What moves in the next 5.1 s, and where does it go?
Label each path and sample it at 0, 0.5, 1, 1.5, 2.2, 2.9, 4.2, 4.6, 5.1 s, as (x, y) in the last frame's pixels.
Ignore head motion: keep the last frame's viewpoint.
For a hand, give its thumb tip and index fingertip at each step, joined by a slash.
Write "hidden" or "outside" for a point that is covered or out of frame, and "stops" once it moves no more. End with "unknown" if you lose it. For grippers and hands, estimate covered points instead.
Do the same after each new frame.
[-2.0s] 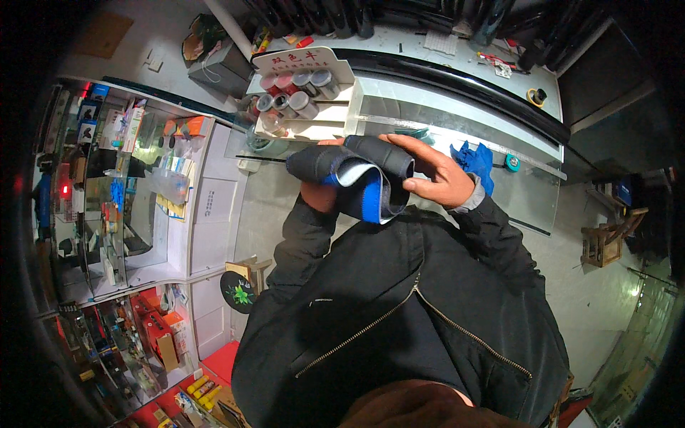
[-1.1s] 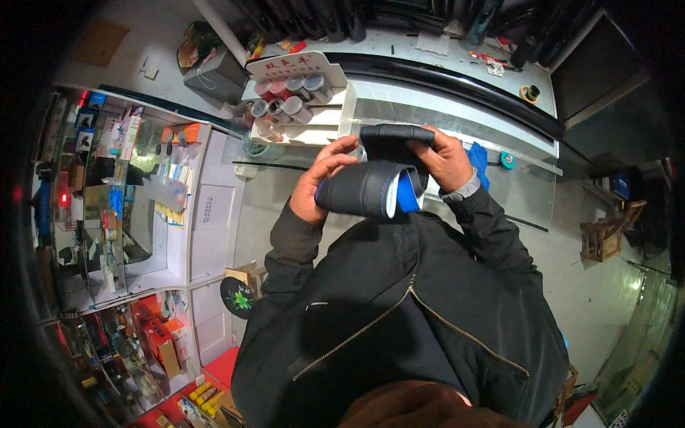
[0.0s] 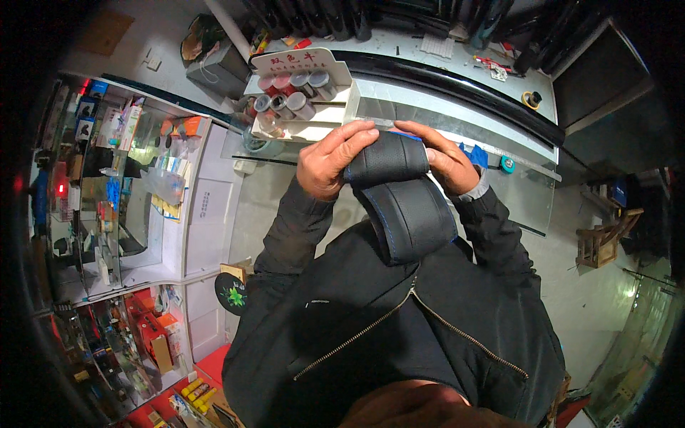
black and blue leather steering wheel cover: (398, 193) (410, 173) (399, 177) (401, 181) (412, 189) (405, 185) (405, 162) (395, 168) (397, 169)
left hand: (362, 154)/(376, 131) (367, 128)/(380, 104) (367, 168)/(367, 159) (368, 165)/(387, 161) (396, 194)/(403, 164) (394, 196)/(385, 160) (385, 180)/(375, 141) (372, 171)/(363, 144) (362, 177)/(359, 151)
right hand: (424, 153)/(398, 125) (420, 142)/(401, 110) (438, 189)/(427, 152) (409, 180)/(416, 160) (416, 185)/(409, 162) (431, 225)/(415, 156) (443, 164)/(444, 135) (422, 201)/(418, 190) (402, 198)/(408, 168)

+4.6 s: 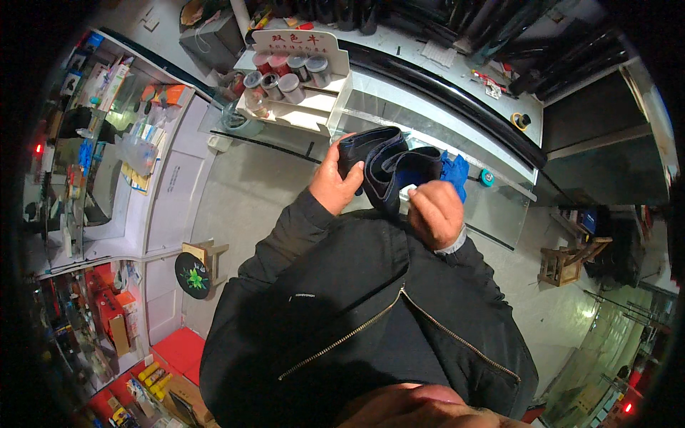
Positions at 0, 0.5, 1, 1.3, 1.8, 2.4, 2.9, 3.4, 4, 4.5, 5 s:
black and blue leather steering wheel cover: (389, 166) (387, 167) (369, 160) (406, 182) (408, 190) (388, 174) (374, 167) (376, 155) (381, 147) (397, 157) (386, 163)
left hand: (362, 165)/(357, 136) (350, 169)/(351, 142) (301, 139)/(296, 122) (322, 149)/(318, 125) (395, 213)/(403, 160) (373, 150)/(371, 149) (369, 141)/(368, 137) (372, 163)/(371, 139) (383, 183)/(383, 146) (387, 199)/(372, 117) (384, 153)/(381, 128)
right hand: (411, 202)/(411, 191) (388, 196)/(397, 167) (421, 190)/(422, 163) (431, 191)/(421, 163) (435, 205)/(412, 168) (405, 227)/(419, 145) (400, 197)/(403, 152) (406, 179)/(389, 152) (398, 183)/(398, 158) (425, 186)/(429, 172) (406, 199)/(389, 186)

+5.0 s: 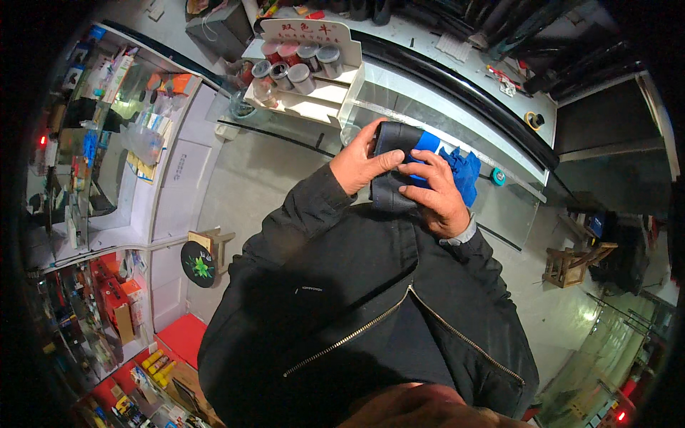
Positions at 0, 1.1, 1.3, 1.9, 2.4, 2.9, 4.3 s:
black and blue leather steering wheel cover: (399, 163) (404, 147) (411, 133) (394, 138) (399, 149) (396, 158) (404, 166)
left hand: (398, 152)/(395, 125) (398, 130)/(401, 92) (389, 172)/(405, 132) (379, 157)/(383, 137) (394, 166)/(384, 130) (393, 134)/(391, 100) (402, 182)/(404, 128)
right hand: (418, 200)/(403, 187) (428, 118)/(426, 99) (450, 104)/(451, 88) (420, 126)/(442, 84) (413, 146)/(419, 132) (410, 149)/(419, 114) (418, 177)/(421, 144)

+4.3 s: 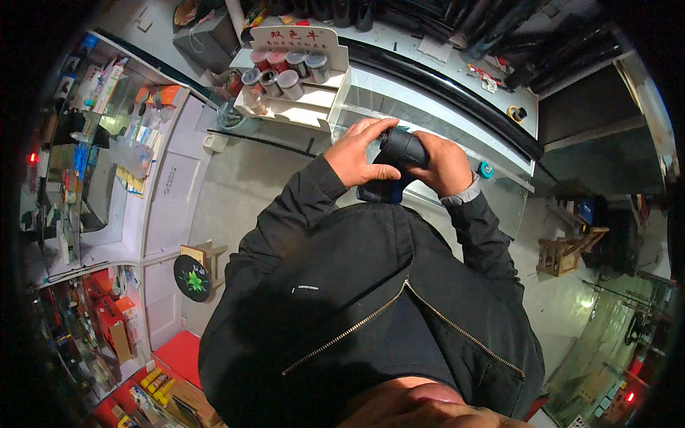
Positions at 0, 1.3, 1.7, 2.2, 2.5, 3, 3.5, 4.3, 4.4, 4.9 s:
black and blue leather steering wheel cover: (397, 158) (394, 153) (389, 153) (385, 158) (388, 164) (396, 154) (400, 154) (394, 137) (393, 140) (393, 144)
left hand: (397, 173)/(396, 121) (399, 164)/(379, 113) (391, 157)/(379, 123) (388, 162)/(382, 135) (386, 180)/(386, 131) (389, 172)/(379, 125) (386, 179)/(384, 128) (364, 134)/(373, 143) (365, 135)/(373, 145) (368, 140)/(374, 149)
right hand: (411, 169)/(412, 137) (398, 161)/(402, 124) (405, 144)/(414, 112) (398, 181)/(396, 131) (402, 181)/(398, 138) (398, 184)/(404, 131) (404, 174)/(405, 147) (432, 155)/(426, 145) (432, 160)/(426, 147) (429, 162)/(427, 151)

